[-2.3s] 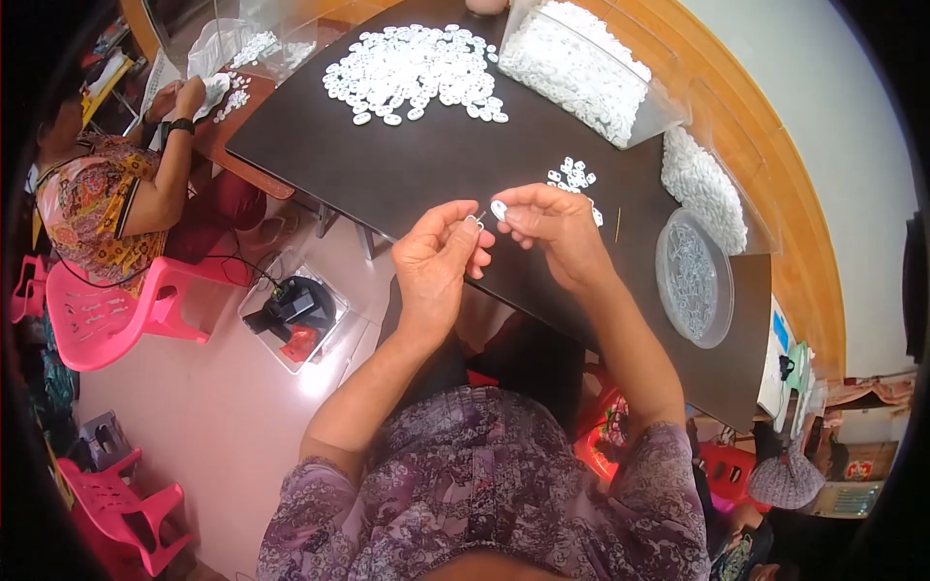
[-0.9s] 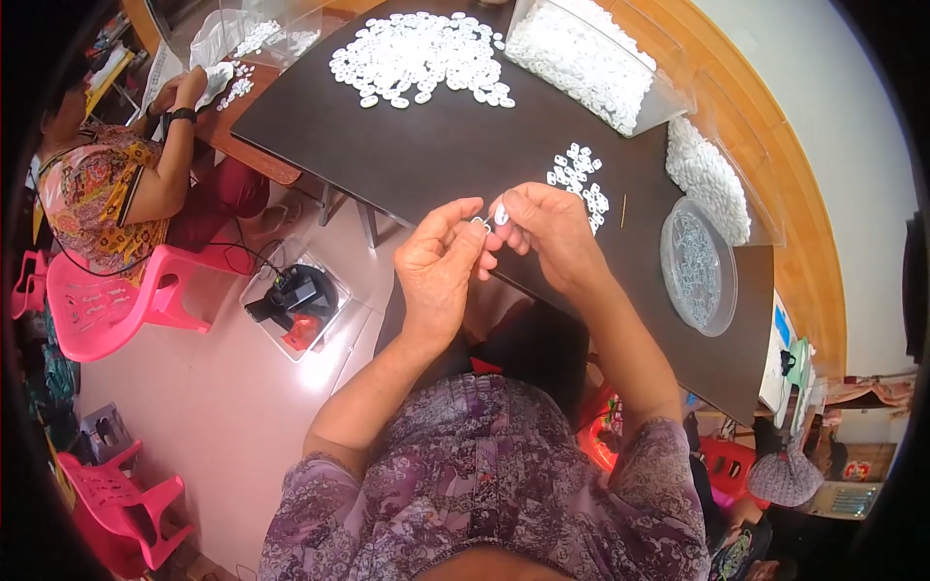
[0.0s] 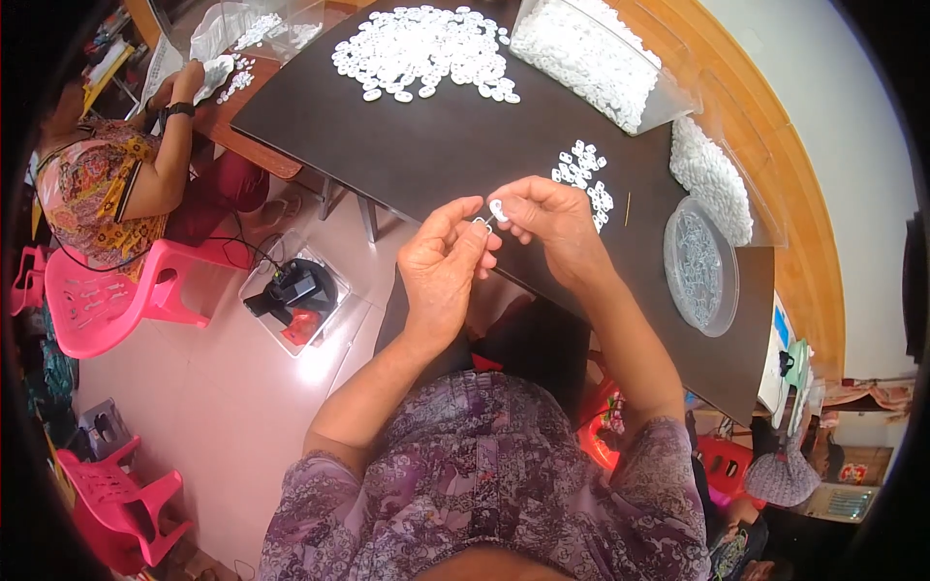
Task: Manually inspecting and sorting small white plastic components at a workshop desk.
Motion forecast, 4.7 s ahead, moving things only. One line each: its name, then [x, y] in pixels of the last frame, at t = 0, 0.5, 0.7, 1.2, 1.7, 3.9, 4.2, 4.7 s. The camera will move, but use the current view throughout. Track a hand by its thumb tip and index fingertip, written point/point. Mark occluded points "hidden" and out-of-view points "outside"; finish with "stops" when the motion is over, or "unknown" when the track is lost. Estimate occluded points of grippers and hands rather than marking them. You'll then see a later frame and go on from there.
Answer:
small white plastic insert with metal spring: hidden [483, 227] [486, 228] [495, 225] [496, 235] [544, 295] [539, 293] [532, 290]
white oval plastic shell: [498, 211] [496, 213] [497, 214] [499, 217] [499, 229] [549, 286] [542, 283] [534, 280]
right hand: [506, 202]/[494, 201] [505, 205]/[494, 204] [509, 208]/[501, 205] [514, 216]/[502, 208] [517, 229]/[502, 226] [535, 306]/[561, 278] [529, 301]/[558, 276] [521, 295]/[550, 271]

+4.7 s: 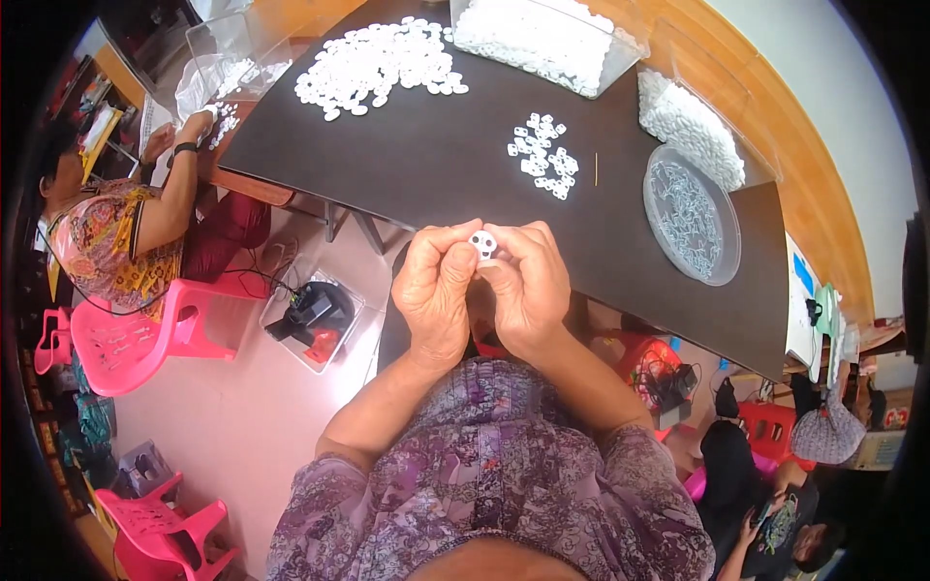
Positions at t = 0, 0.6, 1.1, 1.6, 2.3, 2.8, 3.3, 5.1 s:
white oval plastic shell: [482, 243] [482, 245] [477, 253] [521, 222] hidden hidden hidden hidden
white oval plastic shell: hidden hidden hidden hidden hidden [456, 77] hidden [460, 109]
left hand: [468, 245]/[474, 229] [465, 248]/[472, 235] [462, 253]/[464, 245] [485, 238]/[485, 208] [420, 149]/[422, 136] [450, 98]/[459, 93] [468, 117]/[475, 112] [488, 179]/[489, 177]
right hand: [475, 260]/[496, 231] [468, 259]/[489, 231] [468, 260]/[485, 237] [533, 228]/[542, 216] [748, 116]/[752, 113] [674, 149]/[675, 141] [588, 176]/[587, 165] [666, 189]/[668, 193]

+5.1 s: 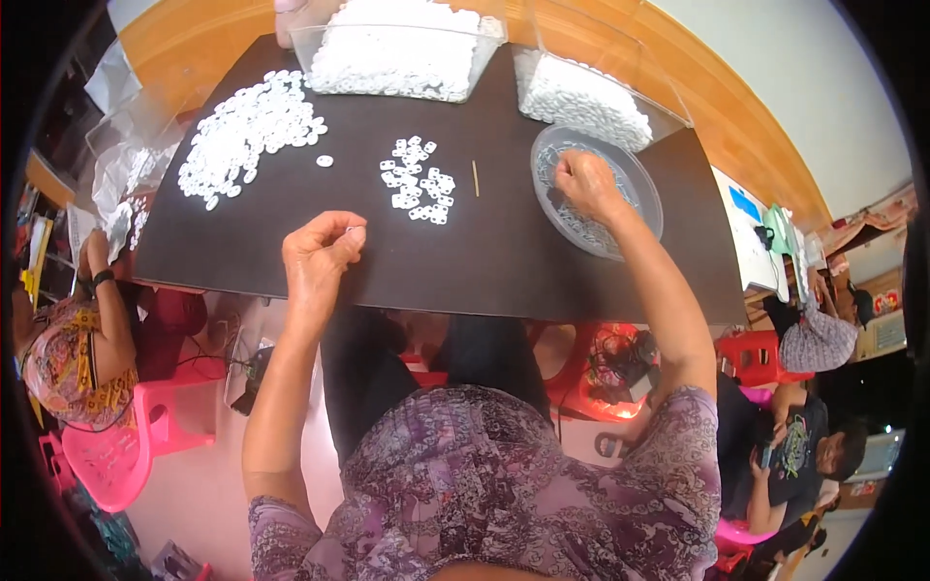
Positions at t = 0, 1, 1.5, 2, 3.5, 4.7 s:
small white plastic insert: [353, 229] [395, 253] [370, 272] [361, 280] [342, 285] [311, 264]
tiny metal spring: hidden [478, 221] [380, 264] [376, 274] [350, 281] [317, 254]
left hand: [360, 228]/[362, 224] [394, 250]/[393, 234] [368, 273]/[369, 258] [363, 283]/[354, 249] [345, 287]/[328, 251] [310, 264]/[313, 249]
right hand: [563, 171]/[567, 174] [488, 227]/[482, 215] [389, 267]/[384, 256] [384, 271]/[381, 254] [356, 271]/[358, 272] [349, 171]/[353, 165]

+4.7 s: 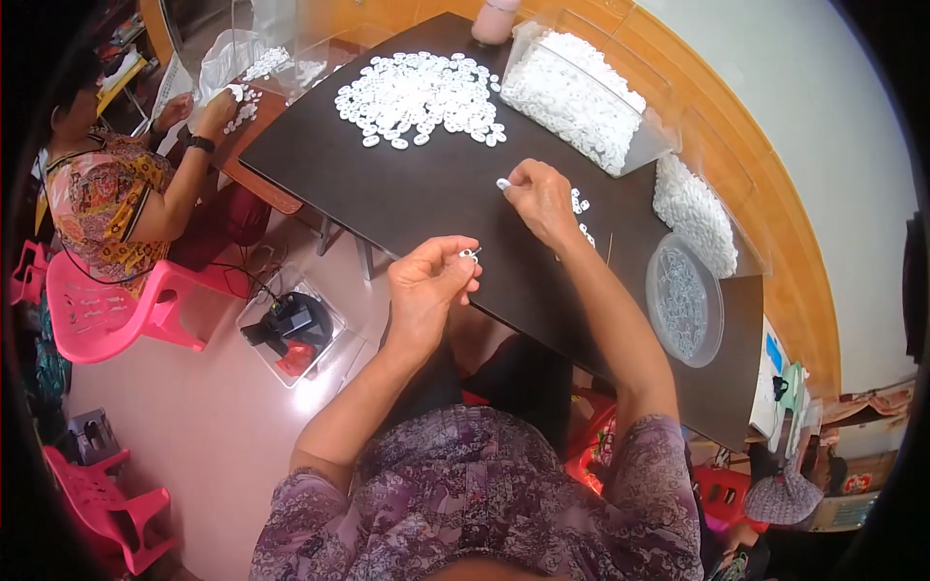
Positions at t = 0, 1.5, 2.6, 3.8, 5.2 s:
white oval plastic shell: [503, 184] [541, 271] [527, 282] [524, 284] [521, 302]
small white plastic insert: [468, 256] [524, 288] [519, 291] [523, 293] [521, 308]
tiny metal spring: [478, 250] [533, 283] hidden hidden hidden
left hand: [470, 257]/[474, 244] [529, 288]/[531, 276] [522, 293]/[524, 272] [517, 289]/[520, 272] [505, 305]/[512, 290]
right hand: [510, 188]/[516, 185] [552, 280]/[550, 261] [534, 291]/[534, 276] [520, 303]/[532, 281] [520, 310]/[534, 293]

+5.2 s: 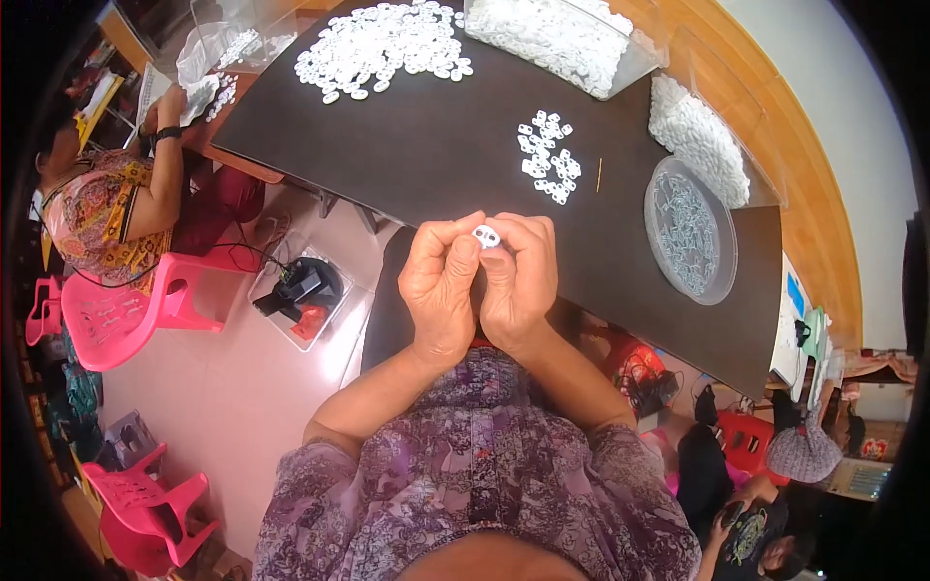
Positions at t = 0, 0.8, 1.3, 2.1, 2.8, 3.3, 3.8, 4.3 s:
small white plastic insert: hidden hidden hidden hidden hidden hidden [510, 179] [505, 204]
left hand: [465, 239]/[476, 223] [488, 231]/[489, 224] [470, 228]/[480, 216] [479, 202]/[486, 186] [525, 169]/[529, 161] [520, 170]/[515, 162] [518, 178]/[514, 173] [511, 198]/[506, 195]
right hand: [480, 243]/[496, 223] [495, 236]/[508, 224] [482, 237]/[500, 213] [727, 136]/[728, 127] [690, 147]/[694, 140] [687, 208]/[685, 203] [671, 220]/[670, 212] [657, 216]/[658, 215]

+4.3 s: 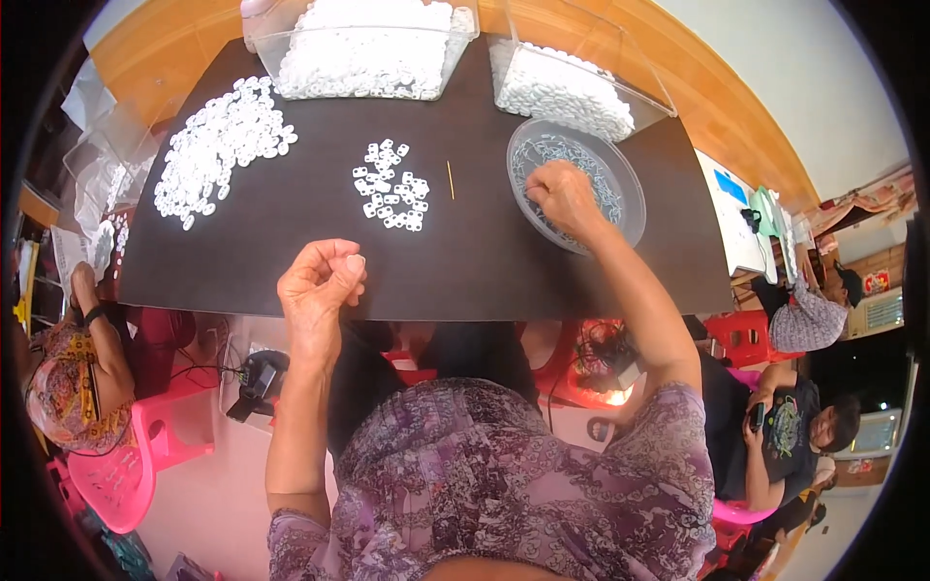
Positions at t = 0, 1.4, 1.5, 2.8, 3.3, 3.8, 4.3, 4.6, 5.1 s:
small white plastic insert: [356, 261] [360, 275] [359, 276] [340, 292] [331, 291] [324, 287] [303, 273] [300, 249] [294, 240]
tiny metal spring: hidden [399, 256] [390, 262] [348, 285] [337, 289] [331, 285] [310, 265] [306, 240] [299, 230]
left hand: [357, 255]/[355, 251] [358, 276]/[358, 262] [358, 277]/[358, 264] [343, 299]/[338, 286] [332, 294]/[330, 281] [325, 291]/[325, 277] [306, 276]/[307, 265] [299, 252]/[303, 240] [295, 242]/[296, 231]
right hand: [535, 188]/[536, 186] [407, 257]/[405, 240] [400, 261]/[398, 243] [358, 284]/[355, 277] [344, 282]/[344, 281] [332, 275]/[337, 276] [435, 498]/[430, 434] outside [273, 153]/[256, 131]

